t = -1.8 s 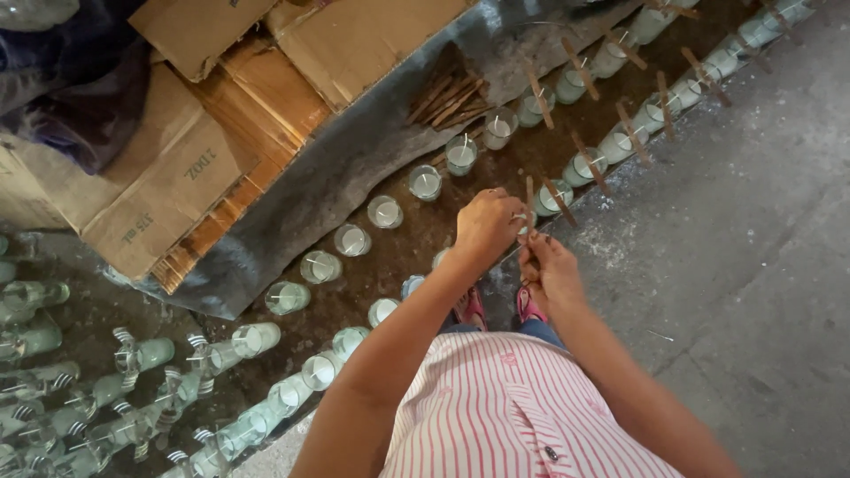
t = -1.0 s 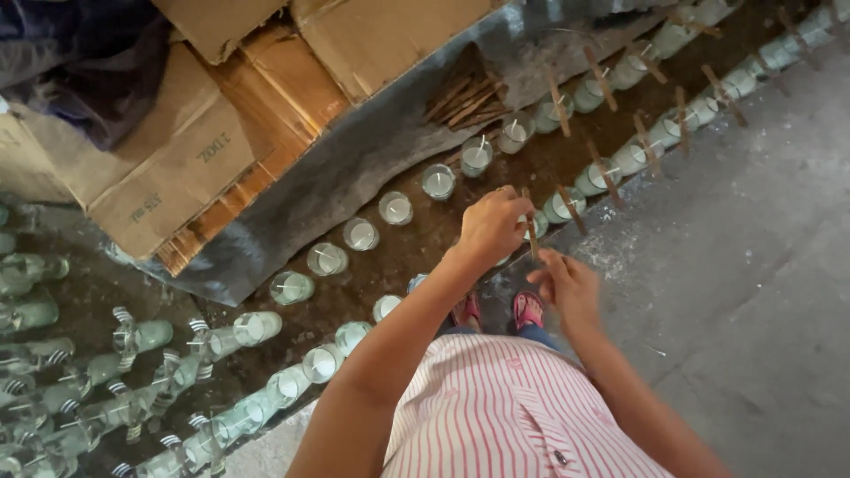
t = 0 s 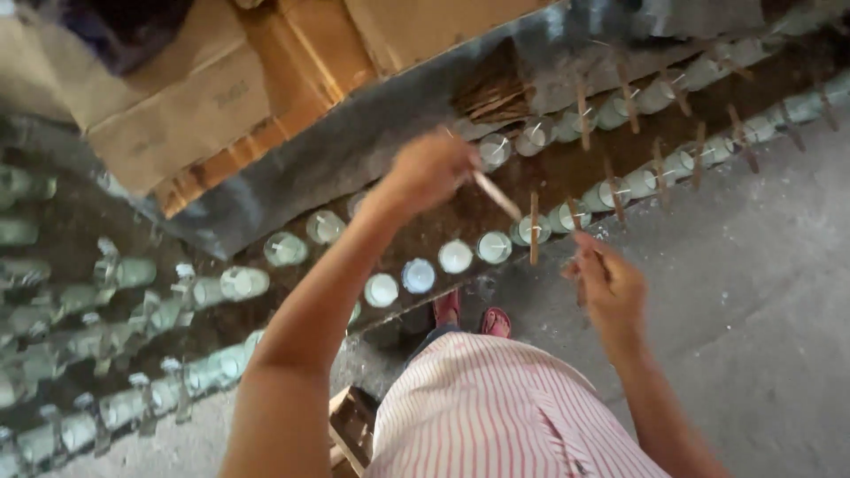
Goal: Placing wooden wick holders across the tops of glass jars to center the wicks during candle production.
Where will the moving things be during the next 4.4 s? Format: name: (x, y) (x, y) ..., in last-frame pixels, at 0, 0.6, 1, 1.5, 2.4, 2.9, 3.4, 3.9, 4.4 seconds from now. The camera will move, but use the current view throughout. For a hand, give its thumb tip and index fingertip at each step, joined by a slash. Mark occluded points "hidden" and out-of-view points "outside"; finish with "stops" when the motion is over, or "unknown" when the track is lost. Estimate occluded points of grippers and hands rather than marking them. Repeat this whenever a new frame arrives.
tan wooden wick holder stick: (493, 191) (515, 237) (508, 232) stops
left hand: (465, 169)/(472, 165) (488, 241)/(491, 231) (504, 246)/(499, 246) (504, 245)/(498, 246) (506, 243)/(503, 243) stops
right hand: (583, 260)/(573, 243) (525, 273)/(515, 278) (514, 267)/(507, 273) stops

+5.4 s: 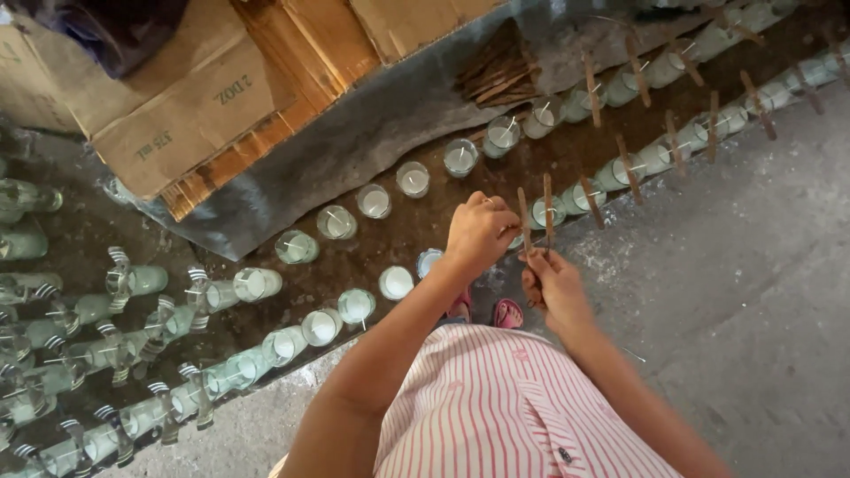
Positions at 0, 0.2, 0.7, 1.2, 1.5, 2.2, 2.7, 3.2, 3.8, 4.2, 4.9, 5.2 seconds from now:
tan wooden wick holder stick: (525, 220) (524, 220) (526, 217) (527, 216) (523, 224) (569, 196) (579, 219) (567, 232) (543, 234) (533, 218) (528, 223) (525, 221)
small thin metal tool: hidden hidden (535, 274) (545, 281) (552, 285) (582, 278) (593, 280) (583, 280) (573, 279) (568, 279) hidden hidden
left hand: (518, 233)/(514, 227) (518, 232)/(516, 229) (520, 229)/(518, 229) (506, 223)/(509, 219) (504, 212)/(544, 168) (547, 225)/(550, 214) (539, 237)/(539, 233) (531, 241)/(542, 231) (509, 220)/(511, 220) (504, 219)/(503, 201) (516, 230)/(511, 236) (519, 231)/(511, 239)
right hand: (531, 253)/(520, 259) (529, 249)/(519, 257) (527, 251)/(519, 256) (533, 250)/(523, 258) (537, 249)/(531, 260) (569, 233)/(560, 265) (567, 230)/(561, 266) (562, 227)/(553, 238) (567, 230)/(568, 225) (558, 246)/(548, 253) (524, 256)/(515, 255) (524, 255)/(518, 256)

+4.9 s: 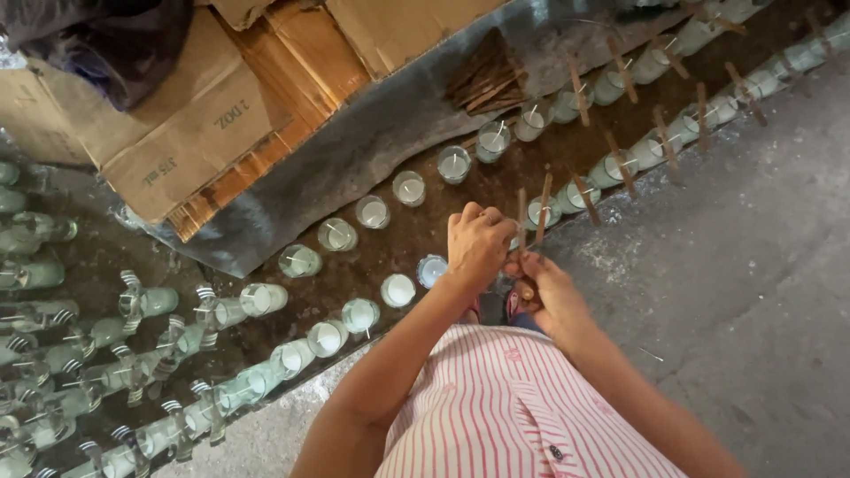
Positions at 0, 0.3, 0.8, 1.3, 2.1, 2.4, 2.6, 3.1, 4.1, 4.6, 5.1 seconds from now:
tan wooden wick holder stick: (522, 222) (520, 221) (515, 224) (508, 234) stops
pale wooden wick holder stick: hidden hidden hidden hidden hidden hidden hidden hidden (596, 203) (615, 229) (557, 248)
small thin metal tool: hidden hidden hidden hidden hidden hidden (607, 272) (634, 320) (597, 239) (627, 264) (597, 268)
left hand: (513, 231)/(510, 237) (516, 232)/(509, 240) (510, 237)/(508, 235) (513, 242)/(512, 229) (498, 239)/(493, 220) (469, 183)/(464, 172) (475, 120)/(476, 118) (459, 111)/(469, 102) (581, 242)/(581, 229) (589, 258)/(592, 251) (488, 268)/(489, 265)
right hand: (523, 256)/(515, 256) (523, 255)/(518, 257) (518, 260)/(515, 259) (530, 259)/(525, 257) (546, 238)/(546, 252) (571, 243)/(563, 251) (598, 266)/(586, 270) (625, 307)/(611, 303) (601, 242)/(612, 281) (628, 271)/(641, 294) (598, 280)/(592, 299)

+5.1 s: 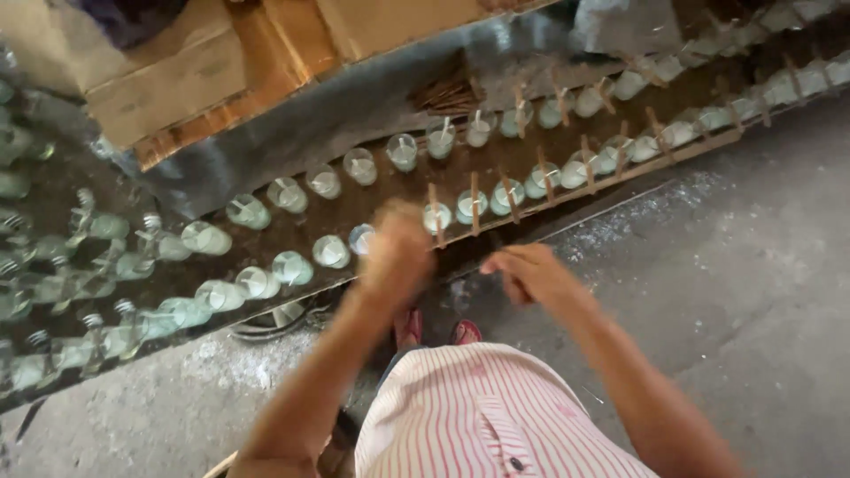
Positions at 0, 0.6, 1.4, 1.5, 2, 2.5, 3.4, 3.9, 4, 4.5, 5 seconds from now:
pale wooden wick holder stick: (466, 228) (414, 241) (410, 215) (410, 213) (411, 212) (414, 212) (400, 222) stops
small thin metal tool: (498, 250) hidden hidden hidden hidden hidden hidden (487, 241) (491, 234) (534, 185) (512, 122)
left hand: (407, 238)/(410, 238) (398, 224)/(401, 225) (413, 225)/(408, 231) (411, 224)/(408, 230) (411, 225)/(411, 227) (415, 222)/(413, 228) (403, 234)/(407, 224) (414, 123)/(418, 119) (419, 115)/(424, 114) (414, 108)/(420, 109) (477, 100)/(479, 100)
right hand: (496, 260)/(491, 278) (438, 258)/(434, 267) (415, 238)/(412, 249) (417, 237)/(413, 246) (414, 236)/(411, 243) (418, 235)/(414, 244) (424, 257)/(422, 262) (481, 238)/(470, 238) (487, 227)/(476, 228) (542, 174)/(533, 175) (502, 125)/(503, 120)

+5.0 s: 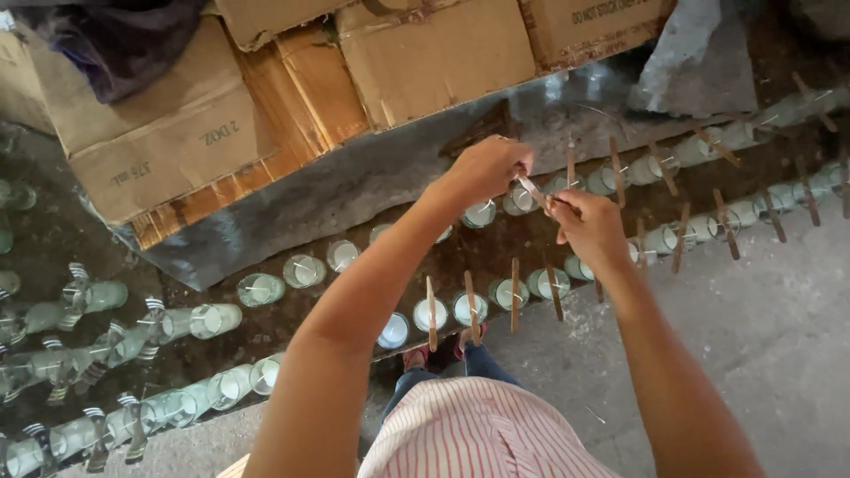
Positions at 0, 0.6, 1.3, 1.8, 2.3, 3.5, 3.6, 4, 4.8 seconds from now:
wooden wick holder stick: hidden hidden hidden hidden hidden hidden hidden (490, 174) (495, 190)
small thin metal tool: (560, 204) hidden hidden hidden hidden (574, 212) (581, 212) (555, 198) hidden
left hand: (520, 172)/(522, 171) (523, 195)/(522, 191) (530, 194)/(529, 191) (528, 194)/(523, 192) (528, 193)/(525, 193) (454, 155)/(456, 149) (452, 162)/(451, 153) (458, 161)/(464, 164) (495, 207)/(491, 206)
right hand: (550, 209)/(550, 199) (552, 208)/(547, 207) (544, 205)/(542, 207) (545, 207)/(544, 207) (541, 209)/(538, 212) (561, 216)/(560, 214) (566, 216)/(564, 214) (550, 195)/(544, 183) (512, 214)/(508, 220)

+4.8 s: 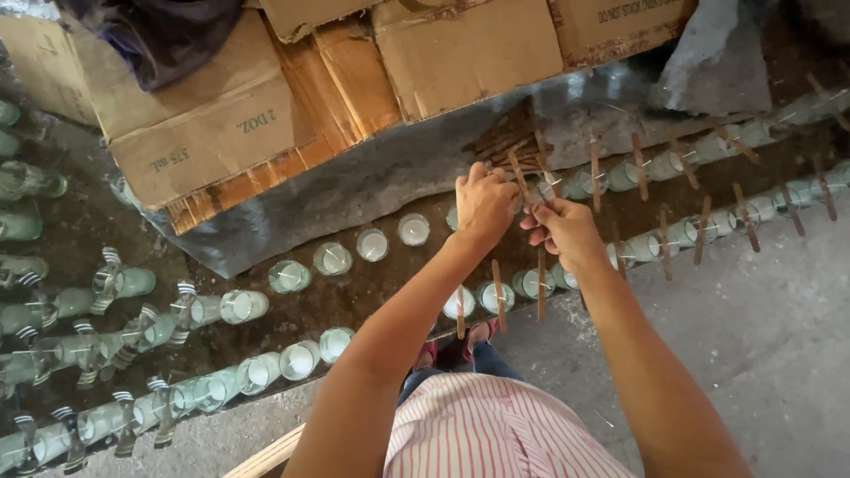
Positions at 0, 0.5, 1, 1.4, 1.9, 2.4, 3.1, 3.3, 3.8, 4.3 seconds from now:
wooden wick holder stick: (521, 181) (516, 190) (503, 195) stops
wooden wick holder stick: hidden hidden hidden (487, 142) (459, 159) (437, 192) (442, 214) (425, 211) (455, 223) (484, 200)
small thin metal tool: hidden hidden hidden (562, 216) (486, 200) (457, 226) hidden hidden hidden hidden
left hand: (516, 200)/(512, 199) (509, 200)/(506, 201) (470, 157)/(475, 155) (459, 158)/(465, 159) (465, 206)/(463, 199) (443, 232)/(438, 230) (437, 253)/(435, 250) (419, 248)/(430, 242) (431, 235)/(443, 232) (468, 220)/(465, 218)
right hand: (534, 206)/(529, 212) (530, 215)/(525, 219) (529, 222)/(527, 231) (550, 225)/(550, 218) (486, 205)/(481, 208) (454, 229)/(448, 233) (443, 236)/(440, 238) (429, 234)/(425, 238) (469, 225)/(460, 215) (489, 222)/(486, 225)

